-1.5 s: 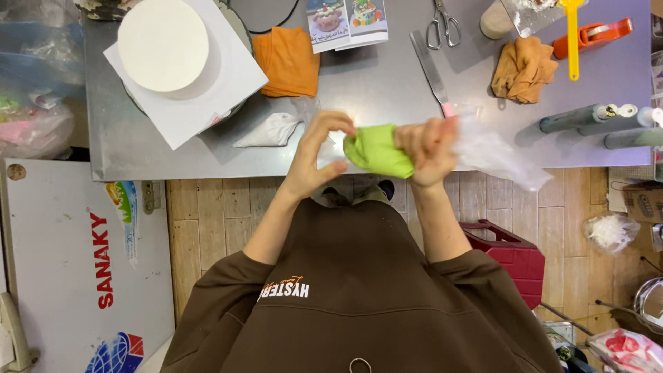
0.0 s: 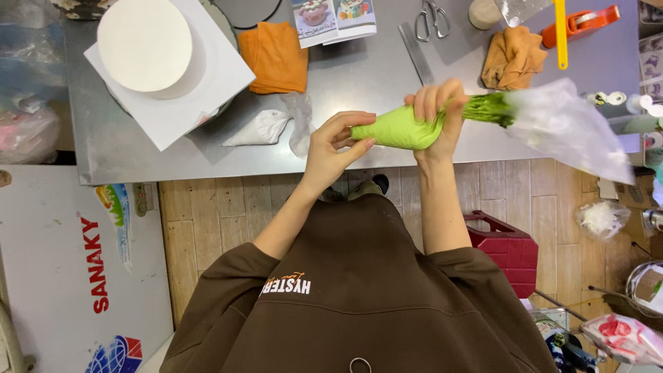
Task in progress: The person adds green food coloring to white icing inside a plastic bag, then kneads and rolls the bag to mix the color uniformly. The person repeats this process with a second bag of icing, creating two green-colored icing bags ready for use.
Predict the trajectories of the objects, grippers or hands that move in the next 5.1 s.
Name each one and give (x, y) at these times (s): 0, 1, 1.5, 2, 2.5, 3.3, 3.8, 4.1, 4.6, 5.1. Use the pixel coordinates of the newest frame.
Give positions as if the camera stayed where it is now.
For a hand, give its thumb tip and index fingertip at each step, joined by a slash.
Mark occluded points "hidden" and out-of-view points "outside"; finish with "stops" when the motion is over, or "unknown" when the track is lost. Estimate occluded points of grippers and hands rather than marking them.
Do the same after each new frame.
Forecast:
light green icing piping bag: (409, 127) (405, 140) (389, 148) (395, 151) (401, 164) (410, 168) (404, 159) (405, 164) (409, 163) (372, 172)
left hand: (370, 142)/(371, 119) (358, 143)/(353, 138) (375, 175)/(386, 132) (391, 178)/(400, 145) (400, 212)/(404, 184) (407, 217)/(412, 186) (396, 204)/(401, 166) (400, 194)/(410, 160) (394, 207)/(412, 164) (382, 206)/(382, 151)
right hand: (472, 93)/(440, 116) (499, 115)/(453, 146) (431, 134)/(404, 89) (434, 149)/(408, 101) (439, 149)/(418, 98) (432, 164)/(436, 97) (445, 151)/(427, 98) (439, 164)/(438, 112) (448, 169)/(449, 109) (411, 186)/(371, 147)

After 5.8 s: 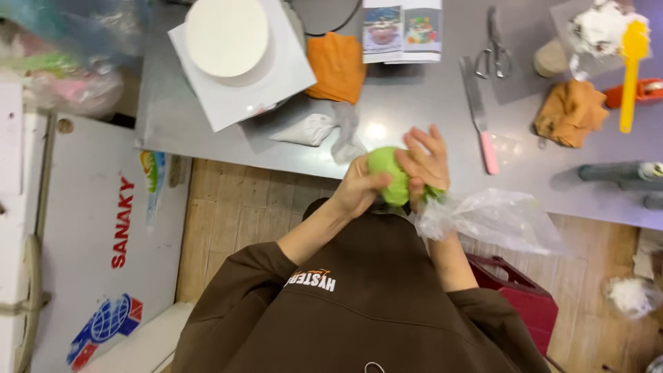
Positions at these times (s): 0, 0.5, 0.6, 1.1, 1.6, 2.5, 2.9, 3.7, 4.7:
light green icing piping bag: (390, 174) (449, 180) (451, 173) (453, 177) (470, 183) (448, 131) (460, 113) (444, 109) (451, 94)
left hand: (389, 176)/(400, 157) (439, 226)/(449, 195) (438, 214)/(451, 172) (441, 212)/(454, 181) (446, 233)/(451, 203) (409, 149)/(403, 144) (407, 128)/(405, 123) (375, 133)/(371, 132) (217, 110)/(211, 102)
right hand: (413, 178)/(395, 150) (467, 174)/(468, 124) (482, 175)/(484, 130) (483, 189)/(482, 144) (516, 174)/(477, 161) (491, 91)/(475, 120) (518, 56)/(498, 96) (469, 87)/(454, 92) (336, 27)/(333, 22)

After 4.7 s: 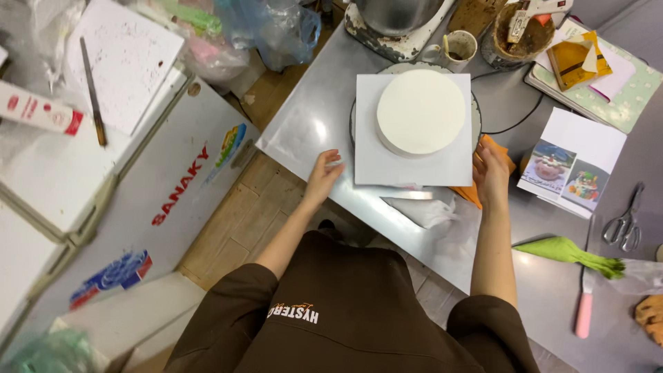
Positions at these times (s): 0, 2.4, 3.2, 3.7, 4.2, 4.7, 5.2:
piping bag of white icing (tinted dark green): (427, 211) (427, 211) (427, 211) (427, 211) (427, 211) (445, 246) (522, 327)
right hand: (488, 152)/(483, 141) outside outside/(435, 8) (520, 237)/(513, 230) (480, 312)/(480, 306) (508, 354)/(510, 343) outside/(542, 351)

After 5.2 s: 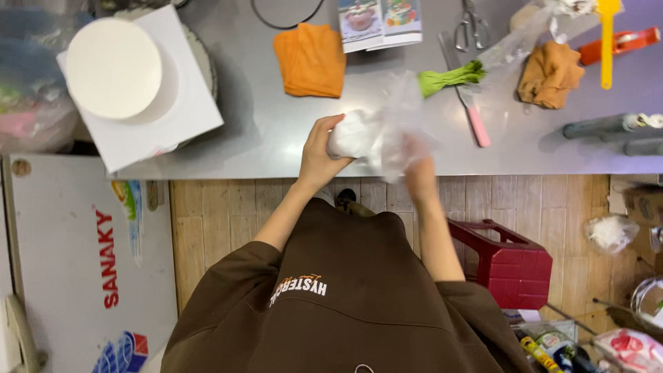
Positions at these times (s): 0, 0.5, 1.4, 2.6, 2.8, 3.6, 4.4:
piping bag of white icing (tinted dark green): (354, 135) (411, 144) (503, 174) (498, 102) (505, 95) (507, 117) (527, 132)
dark green food coloring bottle: (599, 126) (599, 126) (599, 126) (599, 126) (599, 126) outside outside
left hand: (356, 154)/(340, 115) (400, 119)/(398, 110) (485, 128)/(506, 144) (522, 136)/(506, 117) (528, 122)/(513, 99) (523, 151)/(515, 110) (556, 155)/(565, 120)
right hand: (406, 155)/(389, 141) (450, 137)/(433, 130) (553, 207)/(559, 169) (605, 151)/(578, 143) (571, 132)/(602, 129) outside outside

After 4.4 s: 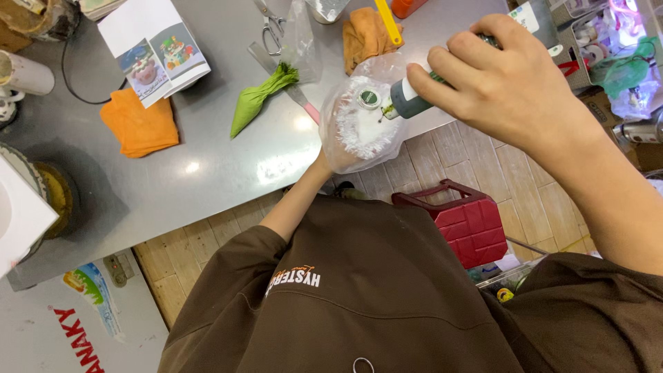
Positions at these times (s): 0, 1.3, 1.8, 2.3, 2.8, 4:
piping bag of white icing (tinted dark green): (363, 122) (324, 119) (326, 127) (365, 128) (372, 130) (368, 106)
dark green food coloring bottle: (456, 75) (437, 74) stops
green food coloring bottle with pale label: (511, 55) (511, 55) (510, 57) (504, 43) (499, 63) (500, 75)
left hand: (385, 139)/(376, 104) (325, 149)/(325, 130) (325, 141)/(316, 121) (377, 145)/(369, 111) (389, 147)/(381, 103) (370, 113)/(358, 77)
right hand: (444, 73)/(421, 64) (408, 90)/(437, 72) (500, 52)/(544, 37) (448, 73)/(431, 68) (452, 83)/(431, 76) (455, 113)/(457, 105)

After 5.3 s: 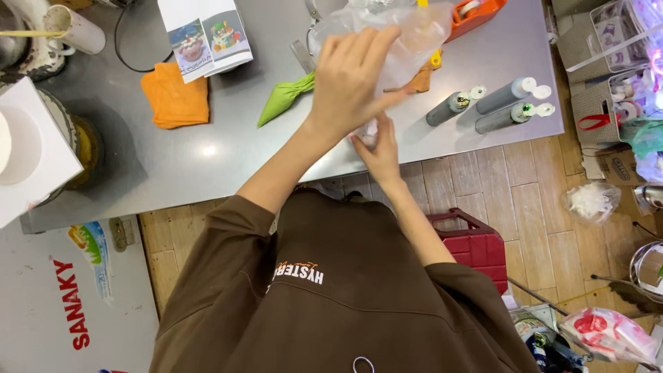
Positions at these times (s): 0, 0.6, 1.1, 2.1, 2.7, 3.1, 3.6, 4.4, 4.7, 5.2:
piping bag of white icing (tinted dark green): (375, 109) (374, 126) (409, 128) (424, 150) (411, 152) (401, 152) (371, 156) (406, 156) (417, 153) (412, 155)
left hand: (405, 86)/(388, 34) (359, 89)/(333, 28) (410, 126)/(409, 97) (406, 175)/(413, 152) (407, 192)/(415, 157) (390, 186)/(384, 163) (377, 171)/(386, 147) (406, 190)/(397, 171) (411, 195)/(420, 165) (406, 199)/(411, 168)
right hand: (355, 138)/(377, 109) (371, 150)/(379, 118) (369, 126)/(377, 99) (497, 141)/(462, 148) (457, 157)/(446, 112) (457, 157)/(439, 105) (409, 147)/(388, 109) (448, 144)/(431, 104) (446, 152)/(446, 113) (448, 158)/(441, 114)

